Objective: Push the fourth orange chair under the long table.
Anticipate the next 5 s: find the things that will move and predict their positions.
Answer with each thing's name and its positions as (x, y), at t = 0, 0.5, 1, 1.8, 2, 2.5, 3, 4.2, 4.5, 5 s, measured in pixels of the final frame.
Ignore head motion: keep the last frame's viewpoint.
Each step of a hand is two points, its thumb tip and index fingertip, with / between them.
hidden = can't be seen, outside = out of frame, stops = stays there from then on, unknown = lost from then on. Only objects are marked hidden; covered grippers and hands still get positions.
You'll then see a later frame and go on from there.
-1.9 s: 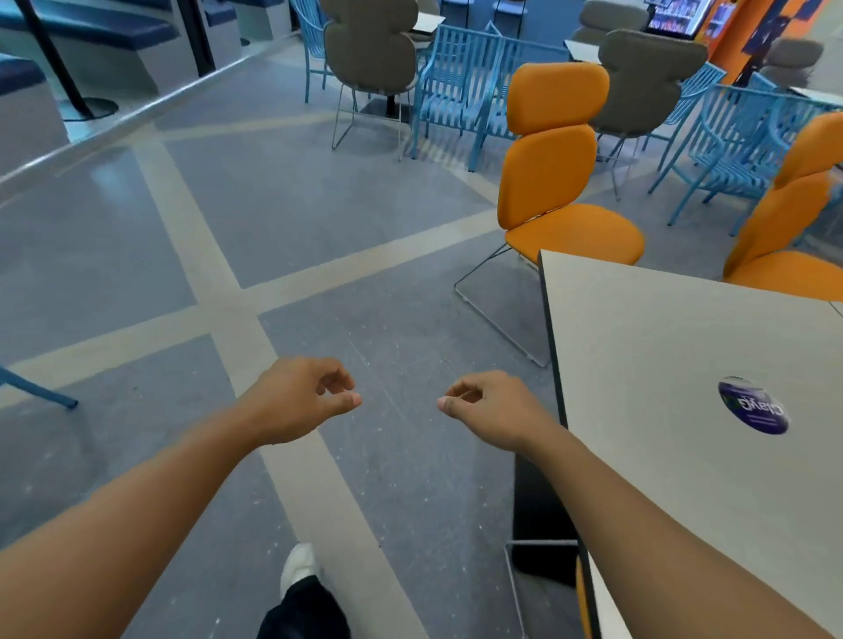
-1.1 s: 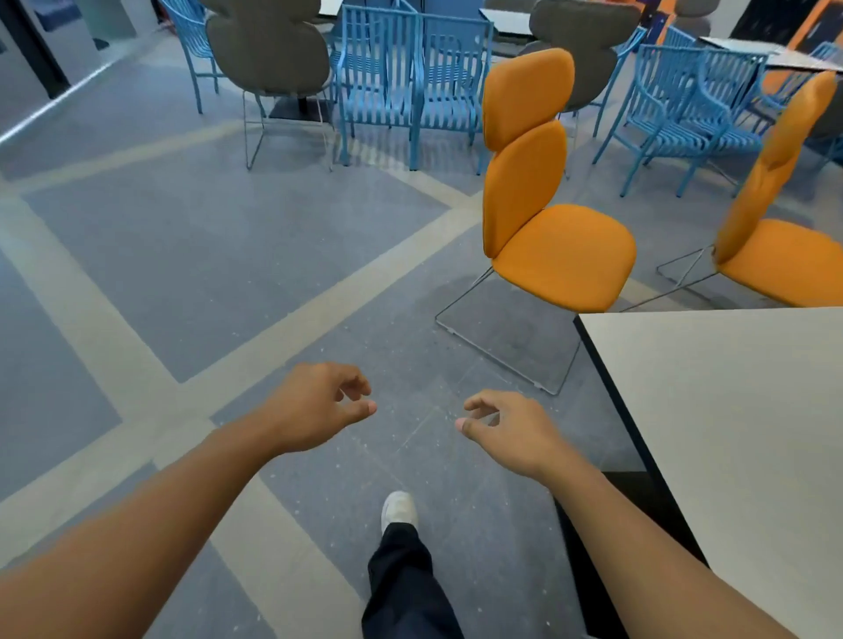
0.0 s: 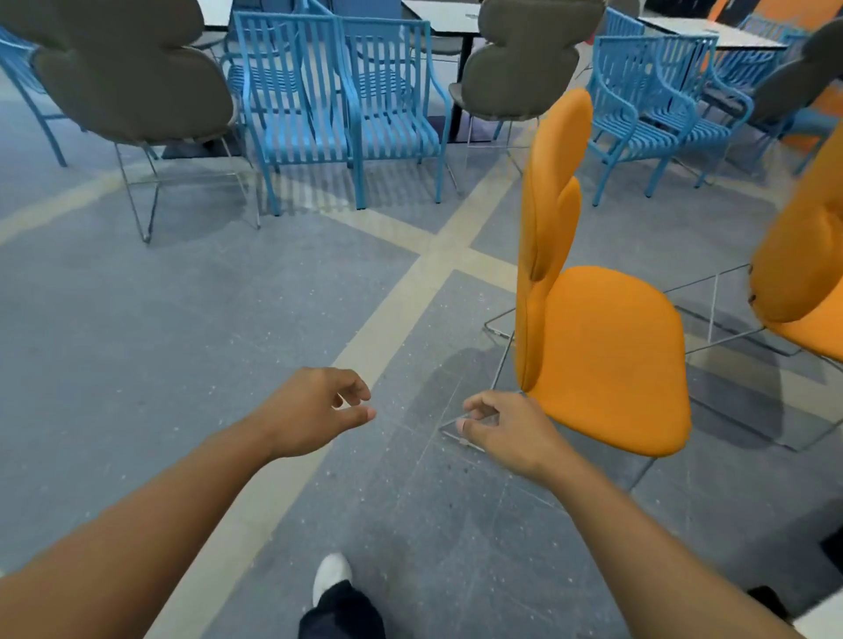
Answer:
orange high-back chair: (564, 303) (564, 303) (564, 303) (564, 303) (564, 303) (558, 282) (569, 284) (568, 307) (580, 302) (594, 301)
left hand: (375, 410)/(368, 403) (354, 254)/(352, 253) (400, 172)/(399, 175) (448, 115)/(454, 119) (458, 101)/(470, 102) (530, 97)/(563, 79) (531, 131)/(572, 126) (540, 139)/(574, 123) (553, 136)/(588, 123) (576, 134)/(610, 121)
right hand: (460, 417)/(465, 403) (416, 280)/(426, 279) (431, 211)/(438, 217) (490, 97)/(505, 94) (513, 75)/(531, 75) (532, 124)/(567, 134) (532, 124)/(560, 143) (528, 141)/(554, 171) (538, 134)/(563, 166) (557, 132)/(572, 157)

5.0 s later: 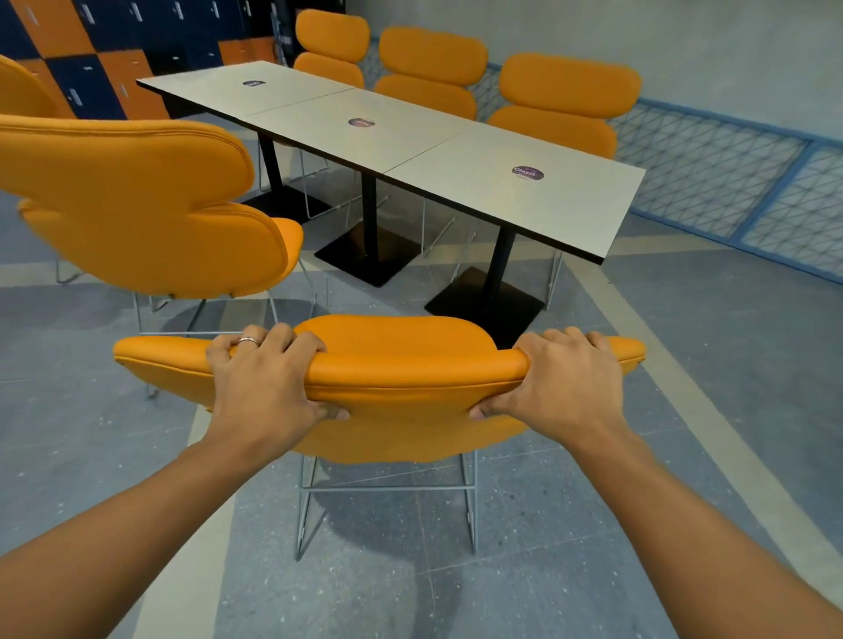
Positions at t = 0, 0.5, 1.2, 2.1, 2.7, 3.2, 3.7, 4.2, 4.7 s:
orange high-back chair: (395, 398) (393, 386) (402, 348) (430, 299) (426, 298) (429, 300) (432, 303) (449, 289) (460, 275)
left hand: (347, 417)/(315, 358) (304, 372)/(290, 314) (322, 295)/(314, 248) (377, 224)/(372, 189) (367, 223)/(363, 189) (360, 226)/(360, 191) (366, 217)/(364, 187) (400, 208)/(392, 178) (420, 191)/(413, 165)
right hand: (467, 412)/(516, 367) (406, 387)/(476, 373) (401, 305)/(464, 296) (440, 228)/(488, 225) (424, 229)/(470, 217) (413, 234)/(461, 229) (421, 237)/(466, 221) (456, 223)/(492, 209) (473, 205)/(507, 193)

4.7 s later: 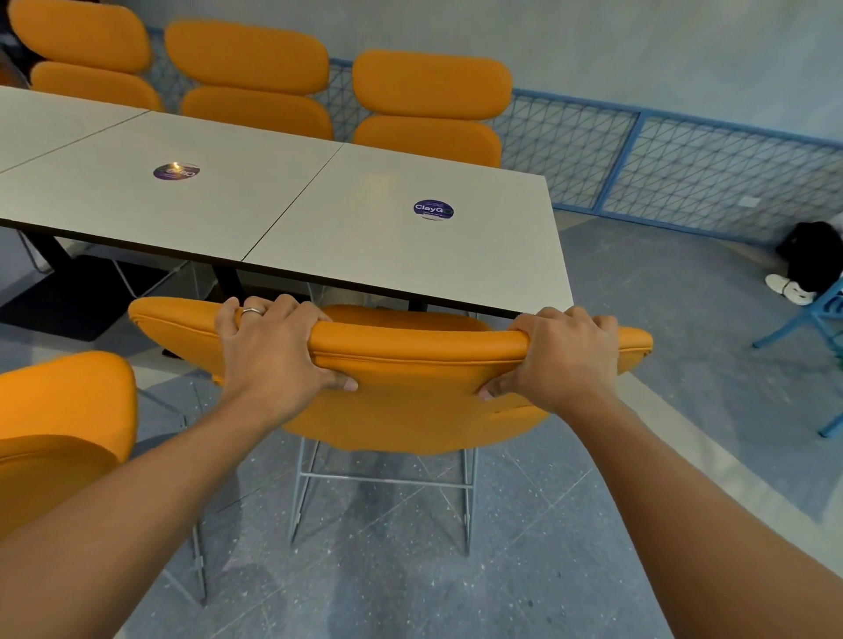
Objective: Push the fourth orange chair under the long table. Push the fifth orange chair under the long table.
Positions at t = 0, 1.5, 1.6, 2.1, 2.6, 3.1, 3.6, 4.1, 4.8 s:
orange high-back chair: (406, 385) (396, 352) stops
orange high-back chair: (53, 441) (53, 441) (53, 441) (53, 441) (53, 441) (53, 441) outside outside outside
left hand: (361, 381)/(327, 324) (331, 356)/(309, 323) (308, 384)/(284, 354) outside unknown
right hand: (470, 388)/(507, 339) (435, 326)/(436, 298) (399, 365)/(396, 332) outside/(150, 601) outside outside outside outside outside

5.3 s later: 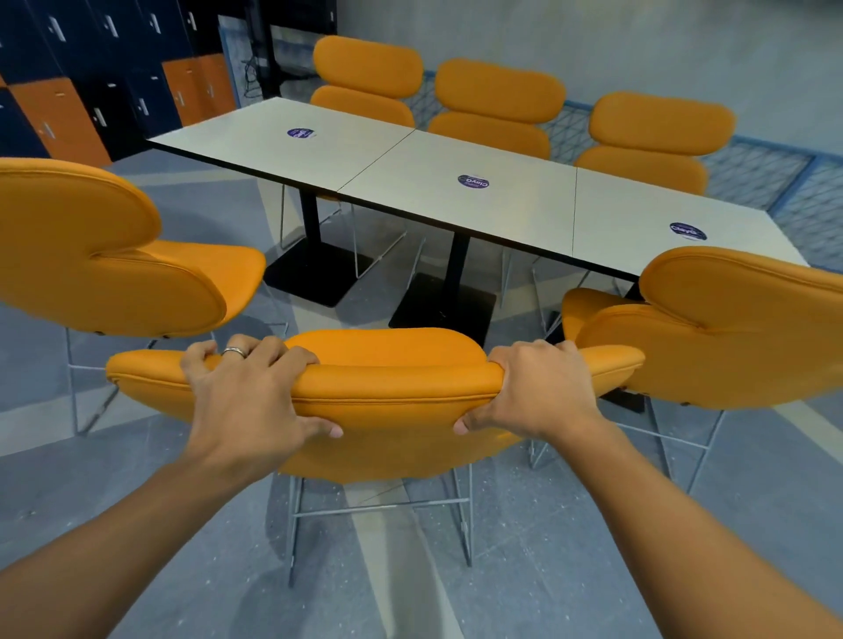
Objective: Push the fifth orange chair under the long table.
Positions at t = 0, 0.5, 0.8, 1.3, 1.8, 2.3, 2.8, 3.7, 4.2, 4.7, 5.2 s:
orange high-back chair: (389, 408) (391, 414) (390, 399) (417, 367) (435, 334) (439, 312) (443, 306) (437, 280) (436, 279) (449, 271) (449, 271)
left hand: (344, 426)/(306, 372) (307, 416)/(288, 352) (304, 378)/(292, 320) (357, 315)/(342, 270) (398, 263)/(384, 226) (420, 227)/(407, 197) (415, 223)/(402, 194) (418, 193)/(407, 167) (415, 195)/(407, 165) (409, 179)/(403, 152) (299, 209)/(293, 203)
right hand: (449, 426)/(492, 382) (410, 433)/(468, 398) (398, 397)/(455, 364) (435, 330)/(477, 310) (465, 274)/(497, 257) (477, 239)/(502, 222) (469, 235)/(497, 219) (465, 204)/(491, 191) (465, 202)/(493, 188) (456, 170)/(463, 168) (351, 228)/(358, 229)

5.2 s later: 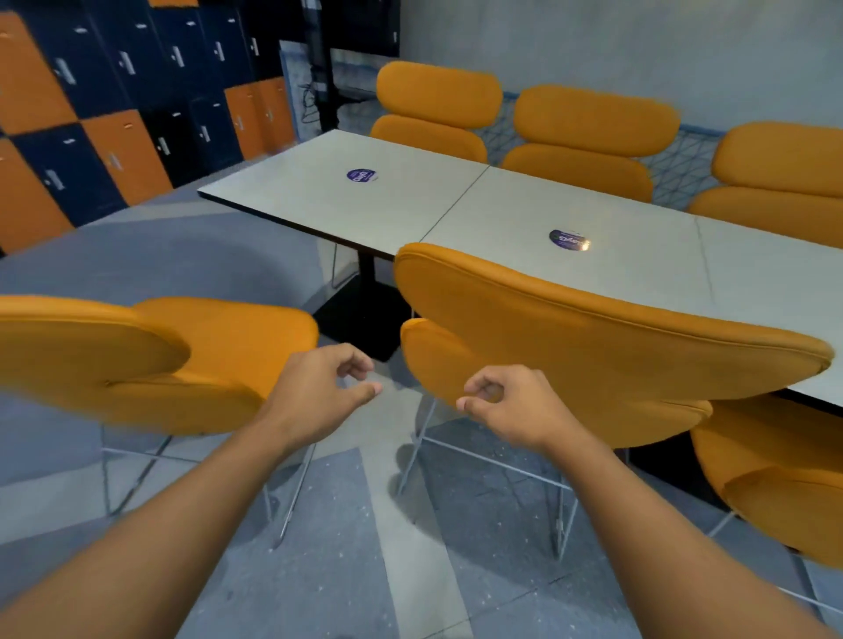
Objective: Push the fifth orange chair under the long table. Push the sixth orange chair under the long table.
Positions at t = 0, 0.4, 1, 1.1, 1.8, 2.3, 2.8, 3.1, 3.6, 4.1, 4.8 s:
orange high-back chair: (158, 369) (158, 369) (158, 369) (158, 369) (125, 367) (130, 360) (112, 360) (98, 360) (76, 367) (80, 337) (151, 288)
left hand: (383, 383)/(374, 368) (147, 510)/(138, 488) outside outside outside outside outside outside outside outside (42, 242)/(50, 212)
right hand: (456, 399)/(466, 395) (299, 508)/(316, 500) (80, 413)/(106, 388) (60, 375)/(87, 345) outside outside outside outside outside outside (43, 244)/(124, 244)

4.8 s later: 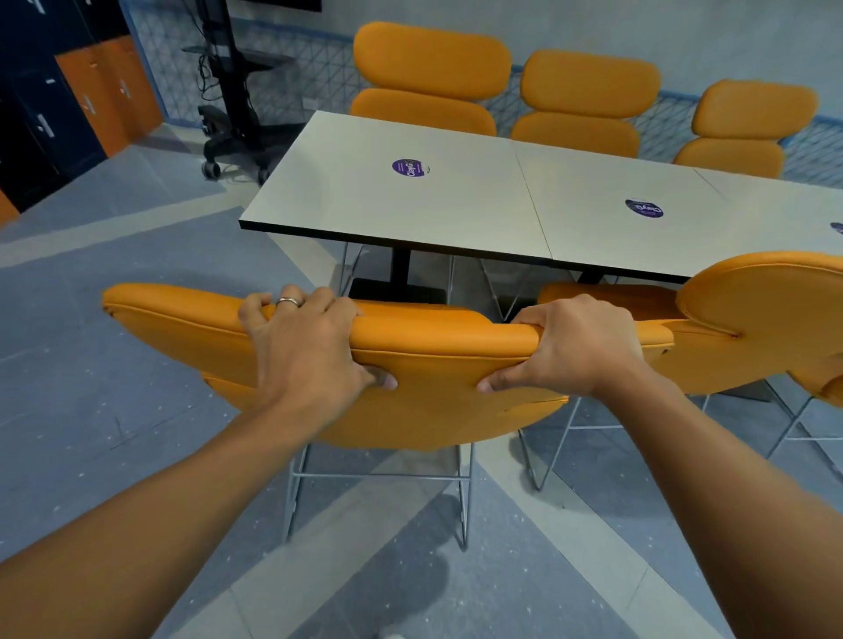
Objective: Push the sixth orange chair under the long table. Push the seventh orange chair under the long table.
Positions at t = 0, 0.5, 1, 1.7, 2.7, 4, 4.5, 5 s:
orange high-back chair: (402, 379) (418, 302) (418, 261) (420, 265) (411, 408) (411, 408) (411, 408) hidden
left hand: (402, 374)/(354, 321) (409, 301)/(371, 264) (404, 255)/(370, 223) (393, 249)/(372, 206) (124, 185)/(127, 177) (129, 87)/(132, 87) (162, 64)/(166, 65) (203, 50)/(207, 52)
right hand: (473, 379)/(509, 339) (469, 300)/(506, 281) (457, 257)/(489, 240) (454, 257)/(478, 229) (209, 160)/(227, 172) (174, 91)/(190, 96) (195, 65)/(209, 71) (231, 56)/(243, 62)

